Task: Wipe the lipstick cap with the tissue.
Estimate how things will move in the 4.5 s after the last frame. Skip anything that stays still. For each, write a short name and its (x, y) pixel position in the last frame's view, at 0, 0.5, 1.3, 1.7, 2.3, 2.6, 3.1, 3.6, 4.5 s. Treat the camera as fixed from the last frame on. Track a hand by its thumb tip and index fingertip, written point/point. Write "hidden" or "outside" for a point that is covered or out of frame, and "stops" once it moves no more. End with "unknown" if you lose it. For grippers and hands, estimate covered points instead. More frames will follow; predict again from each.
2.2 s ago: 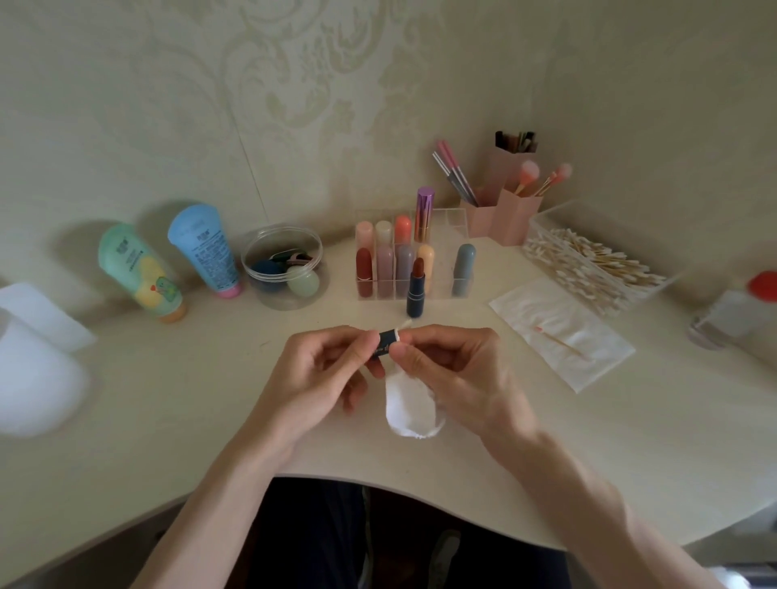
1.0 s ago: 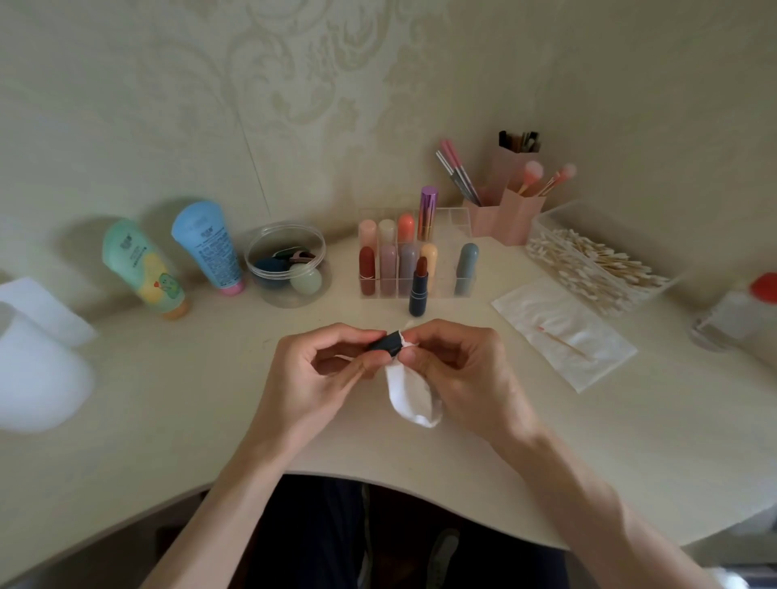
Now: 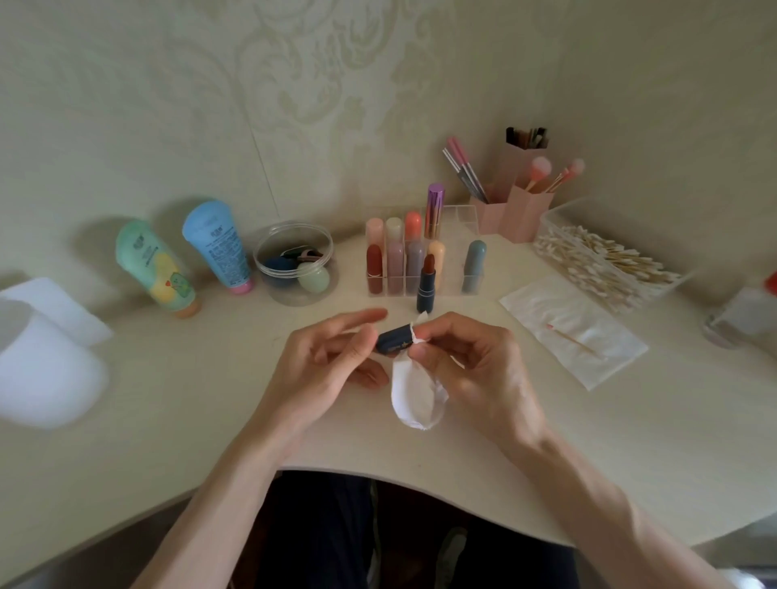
navy lipstick cap: (393, 340) (395, 339) (392, 339) (390, 340) (387, 337) (374, 329) (360, 317) (378, 330) (355, 343)
crumpled white tissue: (416, 389) (412, 387) (412, 388) (411, 389) (445, 354) (445, 378) (400, 363) (368, 299) (368, 299)
left hand: (378, 336)/(388, 318) (385, 337)/(397, 344) (379, 337)/(397, 341) (379, 337)/(393, 329) (379, 348)/(380, 331) (365, 338)/(368, 323) (352, 328)/(357, 313) (372, 340)/(375, 322) (350, 359)/(361, 341)
right hand: (410, 350)/(411, 343) (408, 348)/(408, 341) (406, 349)/(404, 341) (406, 350)/(406, 343) (434, 324)/(432, 336) (432, 339)/(427, 330) (390, 362)/(406, 328) (423, 344)/(410, 322) (562, 341)/(568, 338)

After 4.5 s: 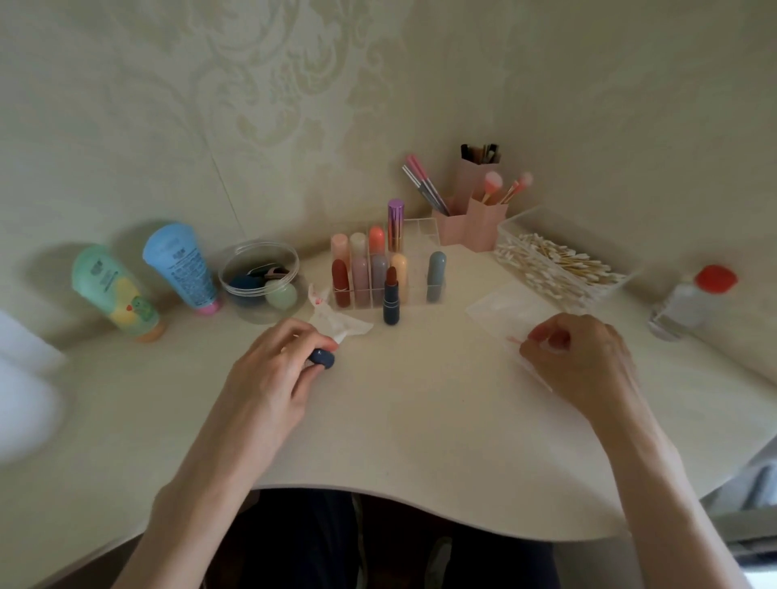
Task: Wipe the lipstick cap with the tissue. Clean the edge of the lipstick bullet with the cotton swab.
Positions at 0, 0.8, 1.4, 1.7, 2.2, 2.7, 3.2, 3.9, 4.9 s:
navy lipstick cap: (321, 357) (313, 340) stops
navy lipstick tube: (391, 301) (391, 301) (403, 308) (393, 315) (385, 315) (389, 322) (390, 322) (387, 328) (380, 330)
wooden cotton swab: (524, 344) (476, 312) (463, 317) (454, 312) (414, 325) (415, 327) (413, 332) (411, 337) (406, 340)
left hand: (319, 373)/(328, 354) (414, 342)/(379, 306) (416, 322)/(400, 323) (408, 342)/(405, 338) (394, 349)/(402, 339) (393, 355)/(405, 344) (402, 353)/(410, 344) (384, 346)/(391, 334) (393, 353)/(385, 332)
right hand: (522, 343)/(528, 340) (476, 307)/(474, 310) (465, 320)/(457, 317) (461, 316)/(450, 317) (426, 329)/(415, 328) (416, 332)/(410, 332) (413, 335)/(401, 332) (414, 338)/(402, 333) (410, 342)/(398, 336)

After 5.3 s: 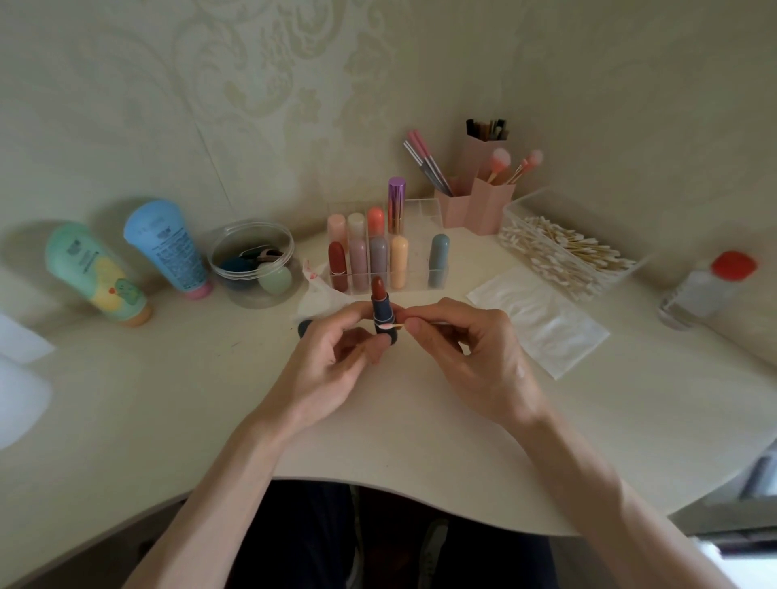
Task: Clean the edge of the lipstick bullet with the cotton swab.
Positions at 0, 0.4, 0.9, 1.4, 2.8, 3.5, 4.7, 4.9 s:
wooden cotton swab: (410, 324) (410, 325) (411, 324) (410, 323) (410, 326) (411, 325) (420, 320) (424, 317)
left hand: (395, 340)/(402, 316) (400, 351)/(379, 320) (398, 347)/(388, 306) (387, 340)/(397, 308) (396, 342)/(390, 313) (393, 339)/(392, 316) (386, 341)/(399, 322) (390, 341)/(405, 314)
right hand: (416, 326)/(402, 315) (414, 328)/(401, 321) (416, 328)/(403, 321) (418, 325)/(405, 317) (416, 327)/(402, 320) (417, 327)/(403, 320) (423, 321)/(413, 320) (427, 317)/(420, 316)

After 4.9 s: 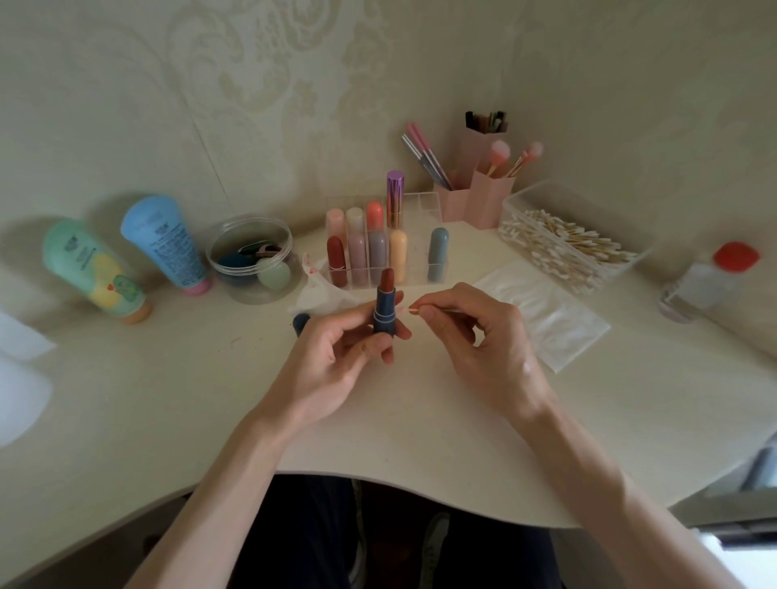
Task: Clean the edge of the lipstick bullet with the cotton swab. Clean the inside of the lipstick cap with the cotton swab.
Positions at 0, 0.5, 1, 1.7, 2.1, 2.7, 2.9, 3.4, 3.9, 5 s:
navy lipstick cap: (300, 323) (300, 323) (300, 323) (300, 323) (297, 322) (292, 321) (310, 318) (366, 324) (363, 331) (366, 333)
navy lipstick tube: (385, 308) (389, 308) (427, 284) stops
wooden cotton swab: (424, 311) (471, 279) (530, 282) (516, 286) (495, 302) (434, 325) (429, 324) (417, 324) (409, 341) (404, 330)
left hand: (389, 336)/(404, 308) (393, 336)/(391, 307) (435, 304)/(427, 288) (438, 303)/(424, 280) (353, 323)/(344, 303) (294, 327)/(283, 295) (305, 323)/(302, 306) (362, 330)/(361, 317) (358, 341)/(367, 318) (361, 343)/(369, 322)
right hand: (427, 311)/(419, 310) (474, 282)/(465, 283) (529, 277)/(522, 277) (516, 287)/(510, 284) (496, 300)/(490, 301) (431, 326)/(429, 331) (426, 326)/(424, 327) (416, 326)/(412, 323) (407, 338)/(404, 335) (413, 324)/(415, 328)

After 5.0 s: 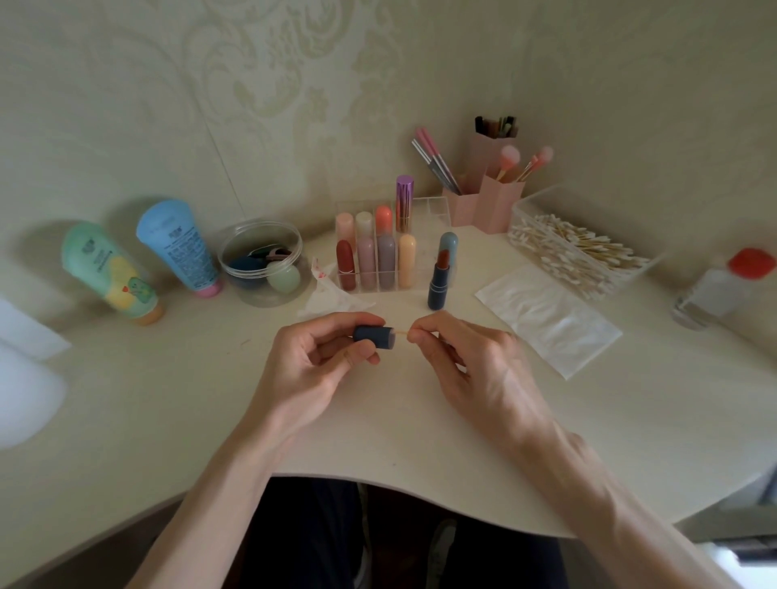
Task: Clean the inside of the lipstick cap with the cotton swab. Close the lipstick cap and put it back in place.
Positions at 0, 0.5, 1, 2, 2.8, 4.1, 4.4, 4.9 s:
navy lipstick cap: (374, 336) (368, 337) (371, 336) (394, 315) (367, 304) (330, 329) stops
navy lipstick tube: (438, 285) (438, 285) (438, 285) (438, 285) (440, 282) (387, 321) stops
wooden cotton swab: (413, 334) (403, 348) (425, 336) (534, 309) hidden (514, 305) stops
left hand: (369, 347)/(377, 325) (365, 347)/(373, 322) (367, 347)/(374, 324) (397, 324)/(398, 314) (371, 315)/(386, 302) (380, 314)/(380, 300) (384, 319)/(381, 313) (384, 319)/(380, 314)
right hand: (422, 329)/(423, 333) (410, 345)/(408, 348) (433, 336)/(428, 343) (530, 304)/(533, 301) (425, 299)/(446, 281) (379, 343)/(385, 318) (383, 346)/(384, 332) (386, 346)/(379, 325)

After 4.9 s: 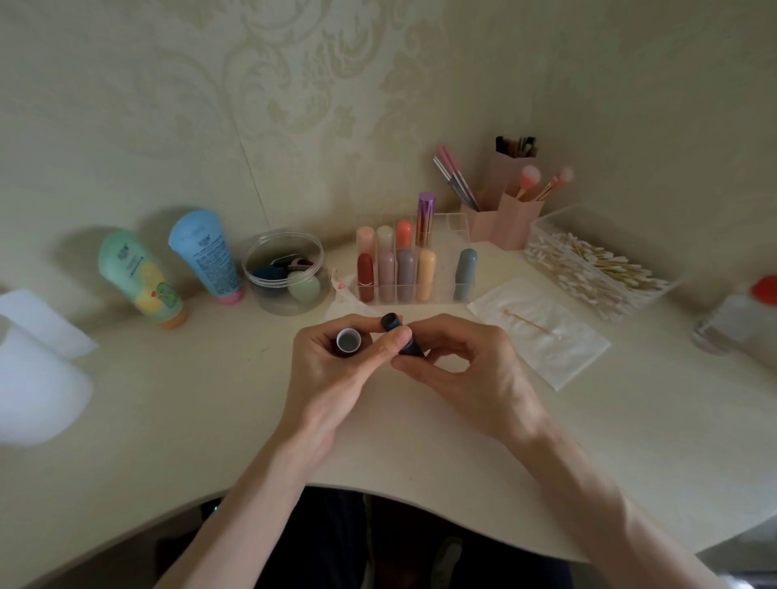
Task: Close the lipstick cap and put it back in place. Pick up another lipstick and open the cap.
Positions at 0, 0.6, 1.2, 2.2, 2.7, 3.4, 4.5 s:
navy lipstick cap: (347, 341) (388, 323) (402, 318) (448, 262) stops
navy lipstick tube: (406, 338) (436, 321) (433, 330) (445, 286) stops
peach lipstick tube: (425, 288) (425, 288) (425, 288) (426, 288) (447, 318) (433, 319) (405, 328)
peach lipstick cap: (426, 261) (426, 261) (426, 261) (427, 259) (424, 297) (374, 337) hidden
left hand: (406, 333)/(401, 328) (397, 329)/(394, 294) (411, 330)/(406, 300) (435, 277)/(436, 231) (445, 315)/(431, 288) (383, 351)/(380, 312) (391, 324)/(387, 314)
right hand: (405, 359)/(399, 338) (435, 337)/(434, 303) (430, 345)/(430, 316) (478, 323)/(473, 290) (429, 328)/(438, 307) (430, 338)/(442, 317) (413, 346)/(411, 333)

